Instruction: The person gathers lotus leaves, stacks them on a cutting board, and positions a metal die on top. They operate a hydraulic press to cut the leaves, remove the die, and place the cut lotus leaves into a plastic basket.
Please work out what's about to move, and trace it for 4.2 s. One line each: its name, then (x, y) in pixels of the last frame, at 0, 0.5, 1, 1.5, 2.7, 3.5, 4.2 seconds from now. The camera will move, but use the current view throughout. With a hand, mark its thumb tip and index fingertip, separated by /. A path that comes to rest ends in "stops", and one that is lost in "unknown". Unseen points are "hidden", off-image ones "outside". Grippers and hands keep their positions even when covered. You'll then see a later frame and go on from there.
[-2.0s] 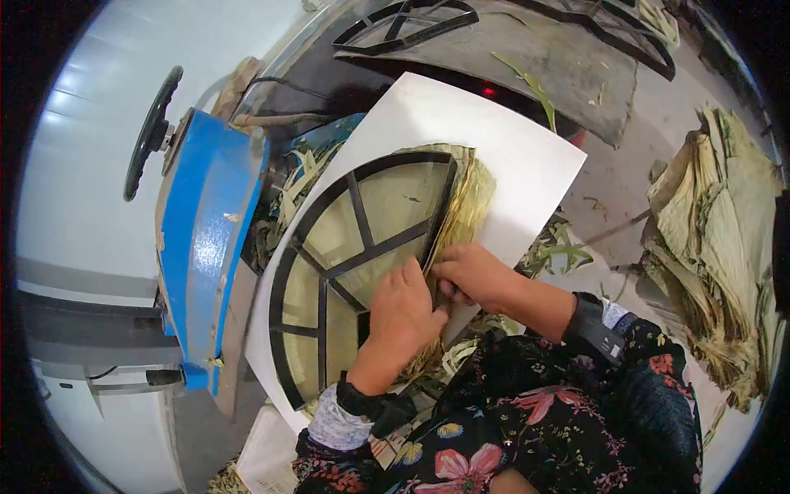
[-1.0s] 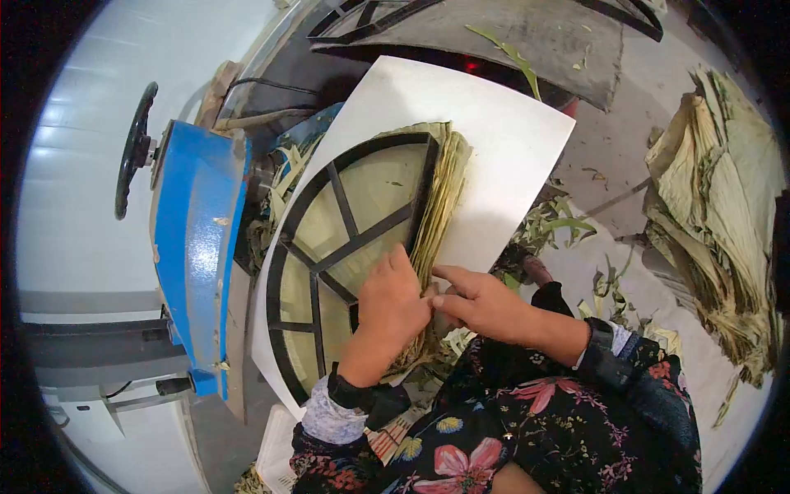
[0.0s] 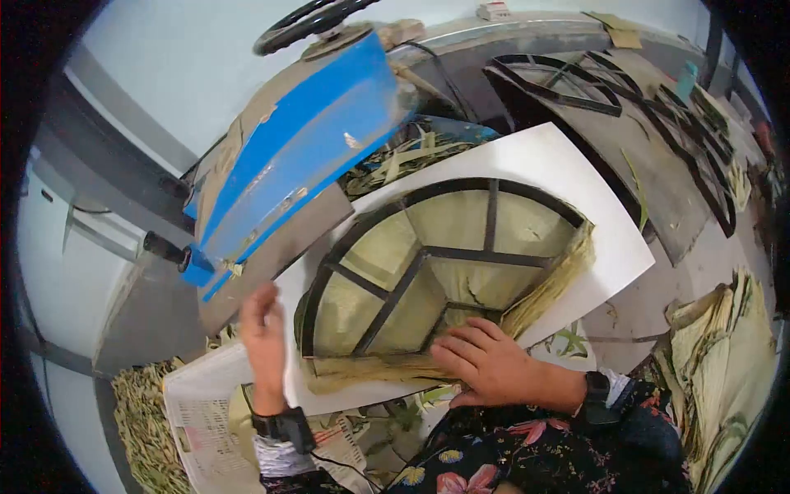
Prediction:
blue hydraulic press swing arm: (296, 161) (296, 157) (290, 179) (325, 214) (360, 215) (392, 213) (444, 190)
stack of dried lotus leaves: (444, 282) (433, 290) (430, 293) (534, 248) stops
left hand: (278, 307)/(271, 287) (149, 233)/(153, 236) (149, 260)/(160, 267) (136, 308)/(148, 292) (190, 314)/(195, 300) (214, 342)/(241, 295) (391, 324)/(384, 273)
right hand: (461, 402)/(436, 353) (468, 380)/(450, 368) (466, 381)/(448, 374) (367, 408)/(339, 349) (358, 337)/(355, 358) (584, 227)/(536, 265) (640, 143)/(628, 170)

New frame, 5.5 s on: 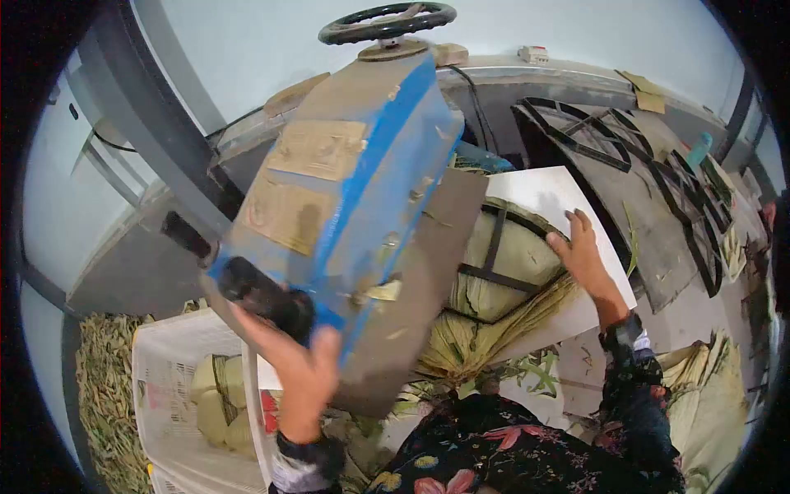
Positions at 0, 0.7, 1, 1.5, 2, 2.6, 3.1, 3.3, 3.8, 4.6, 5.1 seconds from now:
black fan-shaped metal cutting die: (500, 266) (500, 266) (500, 266) (434, 267) (434, 263) (435, 265) (609, 218) (635, 228) (629, 195) (658, 238) (658, 238)
blue hydraulic press swing arm: (339, 204) (319, 145) stops
stack of dried lotus leaves: (500, 284) (430, 288) (425, 275) (425, 275) (425, 275) (425, 275) (464, 287) (456, 288) (389, 283) (374, 337) (320, 389)
left hand: (314, 325)/(248, 287) (431, 371)/(436, 337) (395, 416)/(391, 390) (418, 451)/(403, 433) (404, 307)/(423, 282) (448, 336)/(471, 304) (520, 338)/(520, 317) (514, 332)/(515, 314) (362, 328)/(353, 314) (368, 405)/(378, 386) (310, 442)/(292, 425)
right hand: (549, 238)/(566, 212) (551, 227)/(548, 227) (492, 340)/(474, 330) (477, 302)/(468, 283) (473, 281)/(470, 263) (487, 292)/(493, 280) (647, 254)/(651, 246) (665, 255)/(670, 251) (638, 226)/(644, 210) (377, 306)/(368, 276) (424, 339)/(410, 314)

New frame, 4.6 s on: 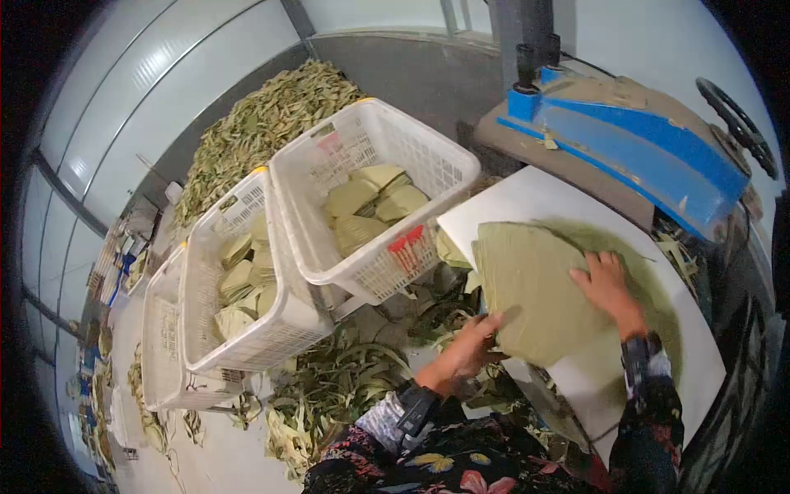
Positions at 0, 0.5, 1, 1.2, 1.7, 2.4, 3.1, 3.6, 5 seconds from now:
stack of dried lotus leaves: (543, 290) (493, 271) (366, 156) (394, 178) hidden hidden hidden hidden (379, 200)
stack of dried lotus leaves: hidden hidden hidden hidden hidden outside outside outside (638, 351)
left hand: (499, 314)/(510, 315) (434, 280)/(436, 258) (327, 164)/(329, 156) (352, 180)/(354, 177) (392, 184)/(399, 179) outside outside outside (466, 255)/(506, 224)
right hand: (574, 276)/(589, 256) (567, 332)/(581, 309) (564, 331)/(576, 309) (565, 331)/(576, 309) (495, 356)/(507, 344) outside outside outside (626, 468)/(650, 456)

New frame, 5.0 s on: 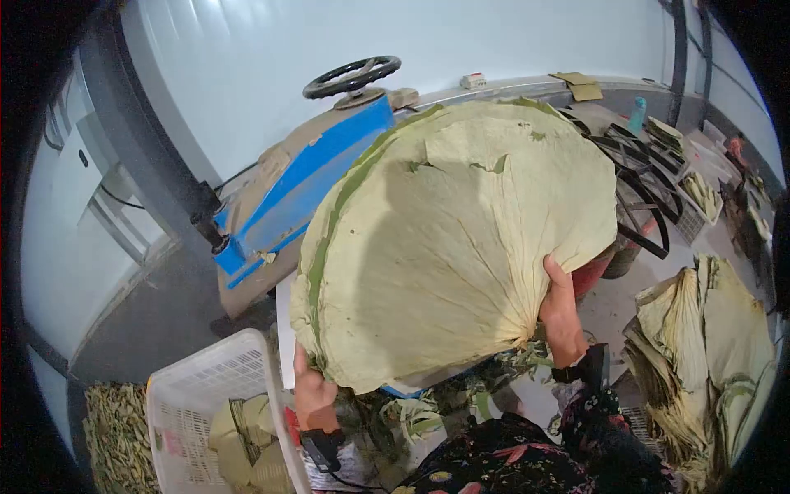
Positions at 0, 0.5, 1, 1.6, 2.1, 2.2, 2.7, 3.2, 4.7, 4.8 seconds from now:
black semicircular cross-braced cutting die: (654, 183) (654, 183) (654, 183) (654, 183) (654, 183) (654, 183) (654, 183) (624, 173) (401, 247) (404, 243)
stack of dried lotus leaves: (451, 247) (424, 227) (424, 213) (426, 256) (428, 257) (427, 257) (443, 242) (443, 236) (391, 263) (402, 257)
left hand: (321, 367)/(311, 326) (351, 326)/(337, 314) (355, 320)/(341, 307) (351, 330)/(348, 315) (346, 299)/(323, 277) (415, 306)/(401, 272) (456, 327)/(445, 296) (459, 319)/(446, 298) stops
right hand: (548, 258)/(546, 236) (505, 232)/(493, 218) (521, 211)/(505, 197) (520, 236)/(507, 234) (479, 251)/(488, 236) (480, 251)/(493, 238) (591, 182)/(595, 174) (638, 183)/(638, 178) (435, 274)/(421, 269) (436, 278)/(425, 272)

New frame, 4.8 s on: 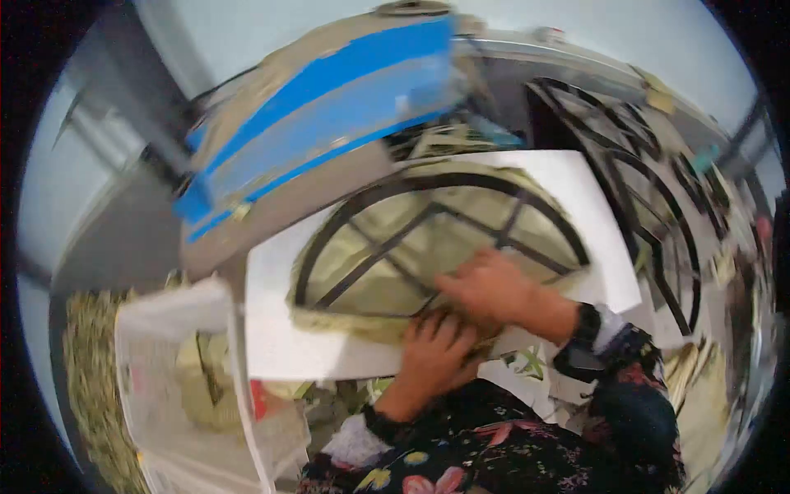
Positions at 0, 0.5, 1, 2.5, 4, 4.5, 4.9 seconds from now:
black semicircular cross-braced cutting die: (434, 235) (467, 224) (443, 233) (405, 276) (457, 248) (478, 235) (482, 233)
left hand: (478, 357)/(472, 327) (478, 351)/(475, 324) (475, 355)/(472, 317) (435, 375)/(426, 348) (479, 329)/(472, 315) (519, 309)/(516, 275) (505, 287)/(512, 274)
right hand: (463, 296)/(451, 283) (458, 284)/(453, 278) (459, 284)/(448, 275) (454, 324)/(459, 314) (503, 347)/(502, 326) (551, 336)/(552, 320) (548, 322)/(550, 300)

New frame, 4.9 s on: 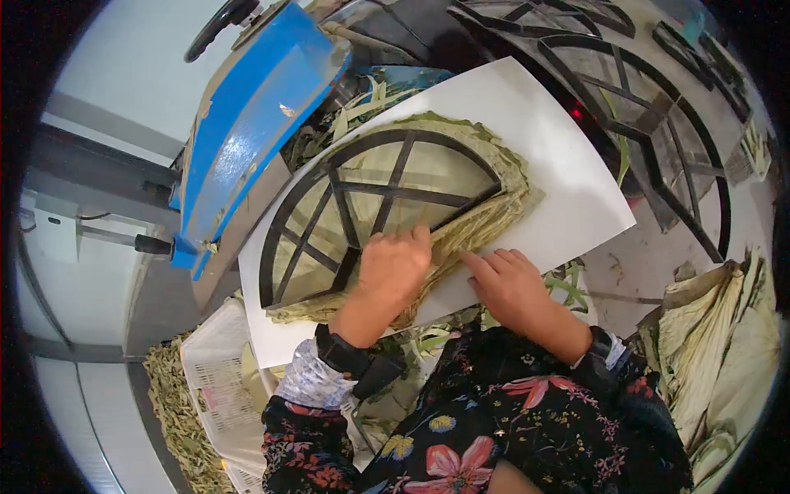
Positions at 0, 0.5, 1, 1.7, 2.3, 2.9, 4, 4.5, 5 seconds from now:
black semicircular cross-braced cutting die: (364, 207) (358, 209) (358, 205) (378, 186) (377, 188) (393, 183) (369, 202) stops
stack of dried lotus leaves: (395, 220) (392, 218) (392, 212) (407, 192) (411, 187) (418, 186) (396, 205) (393, 207) (390, 205)
left hand: (412, 253)/(413, 237) (426, 254)/(416, 234) (410, 251)/(413, 241) (413, 243)/(410, 230) (436, 267)/(414, 204) (436, 251)/(429, 217) (429, 261)/(427, 215) (432, 261)/(430, 220) (423, 247)/(420, 223)
right hand: (478, 282)/(468, 257) (470, 276)/(454, 249) (474, 266)/(465, 242) (467, 276)/(460, 249) (466, 273)/(456, 244) (465, 279)/(460, 251) (476, 276)/(476, 270) (473, 274)/(468, 250) (470, 277)/(465, 256)

